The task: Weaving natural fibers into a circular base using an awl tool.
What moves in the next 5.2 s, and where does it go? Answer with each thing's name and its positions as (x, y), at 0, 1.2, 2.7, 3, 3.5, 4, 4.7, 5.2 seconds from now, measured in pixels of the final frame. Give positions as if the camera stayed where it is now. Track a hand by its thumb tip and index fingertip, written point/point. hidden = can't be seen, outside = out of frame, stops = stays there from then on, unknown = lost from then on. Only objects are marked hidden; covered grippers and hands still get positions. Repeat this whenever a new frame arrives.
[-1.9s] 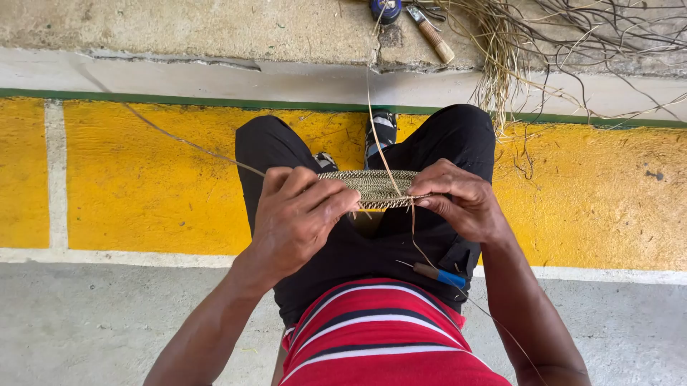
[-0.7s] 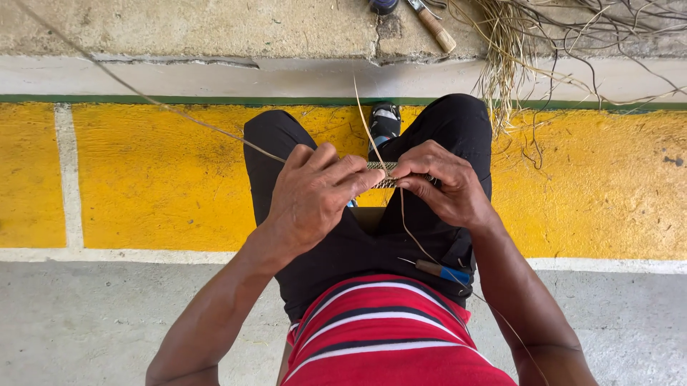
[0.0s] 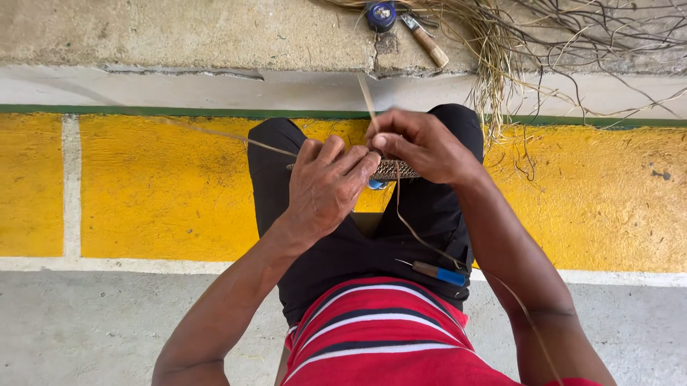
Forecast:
thin pale weaving fiber strand: (370, 107) (382, 104) (435, 145) (420, 240) (408, 238) (424, 190) (417, 171) (449, 168)
left hand: (371, 171)/(375, 155) (365, 144)/(375, 131) (367, 175)/(380, 162) (369, 181)/(381, 164) (369, 180)/(383, 167) (366, 169)/(378, 154) (369, 162)/(382, 148) (368, 162)/(376, 148)
right hand: (379, 140)/(370, 138) (407, 158)/(416, 152) (400, 133)/(395, 129) (390, 166)/(386, 159) (392, 173)/(384, 167) (395, 147)/(383, 139) (383, 129)/(378, 130) (367, 109)/(356, 95)

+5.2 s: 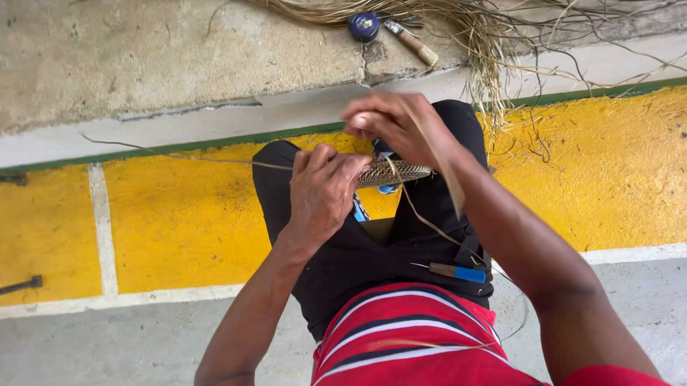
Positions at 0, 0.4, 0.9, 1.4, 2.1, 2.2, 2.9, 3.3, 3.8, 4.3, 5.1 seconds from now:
round woven fiber base: (367, 174) (375, 172) (365, 174) (364, 176) (361, 178) (362, 179) (375, 184) (384, 186) (361, 184) (368, 178) (376, 176)
thin pale weaving fiber strand: (442, 166) (342, 101) (428, 234) (419, 92) (425, 117) (424, 120) (444, 209) (409, 235) (449, 105) (450, 103) (414, 202)
left hand: (364, 172)/(368, 158) (363, 171)/(373, 159) (361, 167)/(370, 148) (356, 166)/(369, 147) (358, 163)/(370, 144) (359, 162)/(370, 143) (361, 187)/(383, 161) (369, 194)/(380, 178) (378, 143)/(387, 128) (379, 152)/(386, 148) (380, 168)/(404, 154)
right hand: (353, 122)/(341, 111) (293, 41)/(290, 38) (609, 45)/(557, 35) (402, 174)/(404, 166) (382, 167)/(383, 160) (377, 165)/(379, 156) (392, 148)/(382, 142) (381, 158)/(379, 153) (402, 136)/(396, 122) (411, 115)/(410, 131) (389, 90)/(393, 97)

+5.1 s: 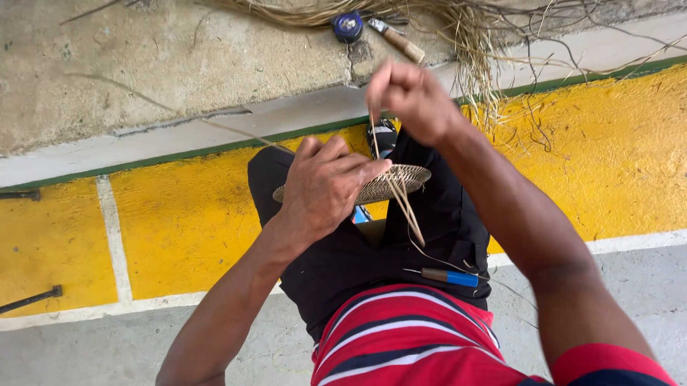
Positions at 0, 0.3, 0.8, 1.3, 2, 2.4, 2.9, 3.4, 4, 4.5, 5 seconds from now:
round woven fiber base: (363, 186) (363, 187) (366, 187) (358, 180) (356, 179) (355, 181) (354, 188) (356, 191) (358, 182) (360, 167) (360, 177)
blue-handled awl: (447, 277) (447, 277) (447, 277) (447, 277) (447, 277) (447, 277) (447, 277) (447, 277) (447, 277) (444, 266) (444, 240)
thin pale weaving fiber strand: (404, 209) (404, 199) (400, 160) (394, 106) (447, 72) (448, 113) (430, 133) (409, 238) (406, 163) (440, 84) (446, 147)
left hand: (366, 178)/(389, 163) (367, 173)/(385, 159) (366, 178)/(385, 164) (359, 159)/(370, 144) (350, 160)/(366, 136) (357, 161)/(370, 135) (357, 174)/(366, 146) (359, 193)/(358, 177) (368, 165)/(358, 151) (371, 144)/(356, 141) (376, 172)/(360, 161)
right hand: (371, 100)/(376, 106) (381, 134)/(367, 124) unknown

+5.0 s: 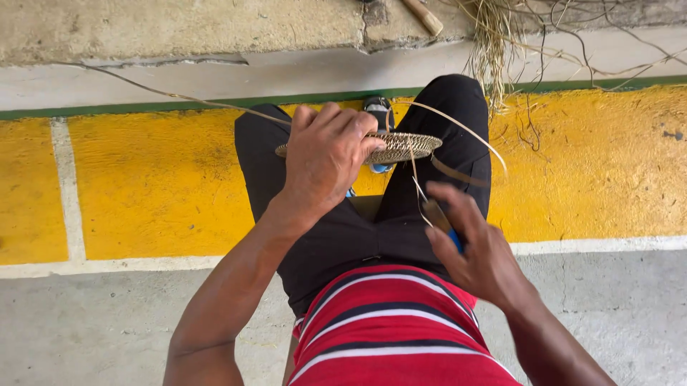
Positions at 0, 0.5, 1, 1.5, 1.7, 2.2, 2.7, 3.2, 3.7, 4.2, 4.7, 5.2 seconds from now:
blue-handled awl: (441, 223) (412, 181) (411, 187) (407, 181) (401, 171) (407, 173) (407, 173) (410, 176) (404, 169) (408, 174) (402, 173) (398, 172)
thin pale weaving fiber strand: (462, 127) (465, 115) (466, 106) (461, 116) (463, 103) (465, 88) (473, 60) (472, 82) (468, 82) (471, 61) (464, 58) (461, 58)
left hand: (385, 144)/(370, 131) (382, 144)/(373, 127) (381, 145)/(371, 134) (377, 142)/(374, 131) (378, 142)/(373, 132) (349, 148)/(326, 130) (379, 147)/(368, 127) (383, 151)/(369, 136) (384, 155)/(372, 135) (383, 154)/(360, 135) stops
right hand: (428, 234)/(432, 196) (401, 184)/(400, 150) (399, 191)/(396, 156) (393, 180)/(392, 146) (393, 179)/(391, 147) (398, 180)/(397, 142) (403, 181)/(396, 148) (400, 183)/(397, 151) (404, 175)/(394, 148) (397, 180)/(397, 149) (396, 182)/(389, 147) (394, 180)/(388, 144)

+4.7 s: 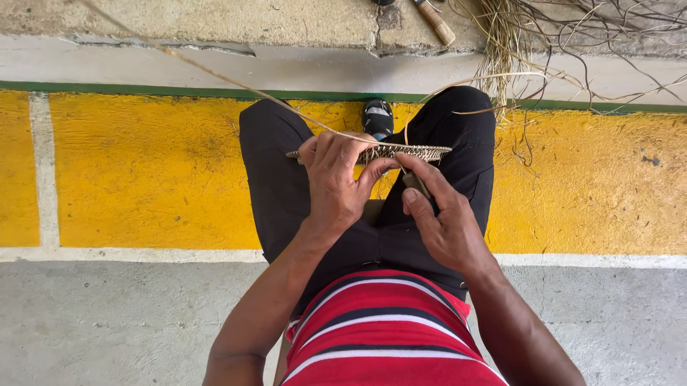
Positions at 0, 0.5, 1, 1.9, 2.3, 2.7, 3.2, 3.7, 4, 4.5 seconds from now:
blue-handled awl: (414, 186) (411, 184) (408, 170) (414, 177) (410, 170) (409, 174) (408, 174) (403, 173) (405, 173) (402, 165)
thin pale weaving fiber strand: (488, 76) (485, 76) (472, 75) (482, 69) (453, 98) (463, 98) (461, 100) (455, 93) stops
left hand: (393, 165)/(376, 143) (391, 162)/(375, 138) (383, 159)/(373, 135) (393, 149)/(383, 128) (391, 157)/(384, 135) (389, 156)/(379, 133) (388, 155)/(377, 133) (383, 152)/(375, 132) (383, 152)/(373, 133) (385, 152)/(377, 128)
right hand: (406, 193)/(402, 157) (404, 191)/(400, 154) (408, 181)/(399, 152) (411, 184)/(406, 148) (407, 180)/(399, 151) (400, 181)/(399, 147) (401, 183)/(398, 146) (397, 183)/(394, 145) (398, 185)/(394, 147) (402, 175)/(393, 144)

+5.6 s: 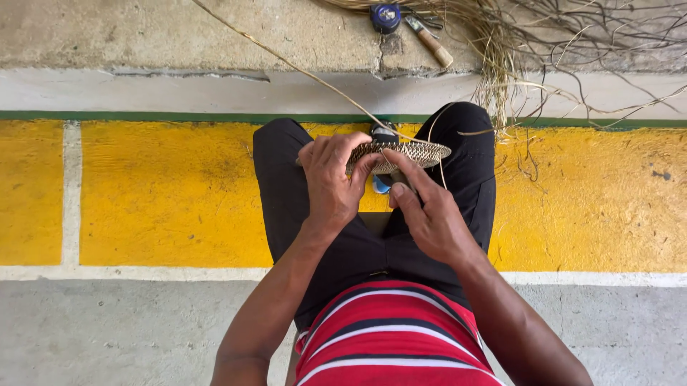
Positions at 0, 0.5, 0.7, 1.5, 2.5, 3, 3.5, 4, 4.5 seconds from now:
round woven fiber base: (374, 157) (374, 155) (375, 154) (374, 154) (374, 154) (391, 144) (397, 131) (387, 159) (382, 165)
blue-handled awl: (399, 180) (398, 170) (398, 170) (396, 174) (391, 178) (416, 216) (445, 271) stops
thin pale weaving fiber strand: (445, 109) (445, 109) (445, 108) (438, 113) (447, 114) (464, 189) (465, 170) (481, 90) (444, 55)
left hand: (381, 154)/(369, 137) (378, 153)/(374, 138) (374, 149)/(371, 139) (376, 153)/(362, 133) (376, 159)/(363, 141) (385, 145)/(364, 119) (366, 120)/(347, 95) (353, 170)/(330, 153) (363, 185)/(366, 169)
right hand: (397, 184)/(391, 150) (394, 177)/(390, 148) (392, 177)/(389, 147) (391, 181)/(387, 148) (384, 186)/(381, 151) (403, 231)/(401, 203) (438, 234)/(442, 225) (419, 165)/(419, 149) (410, 187)/(404, 173)

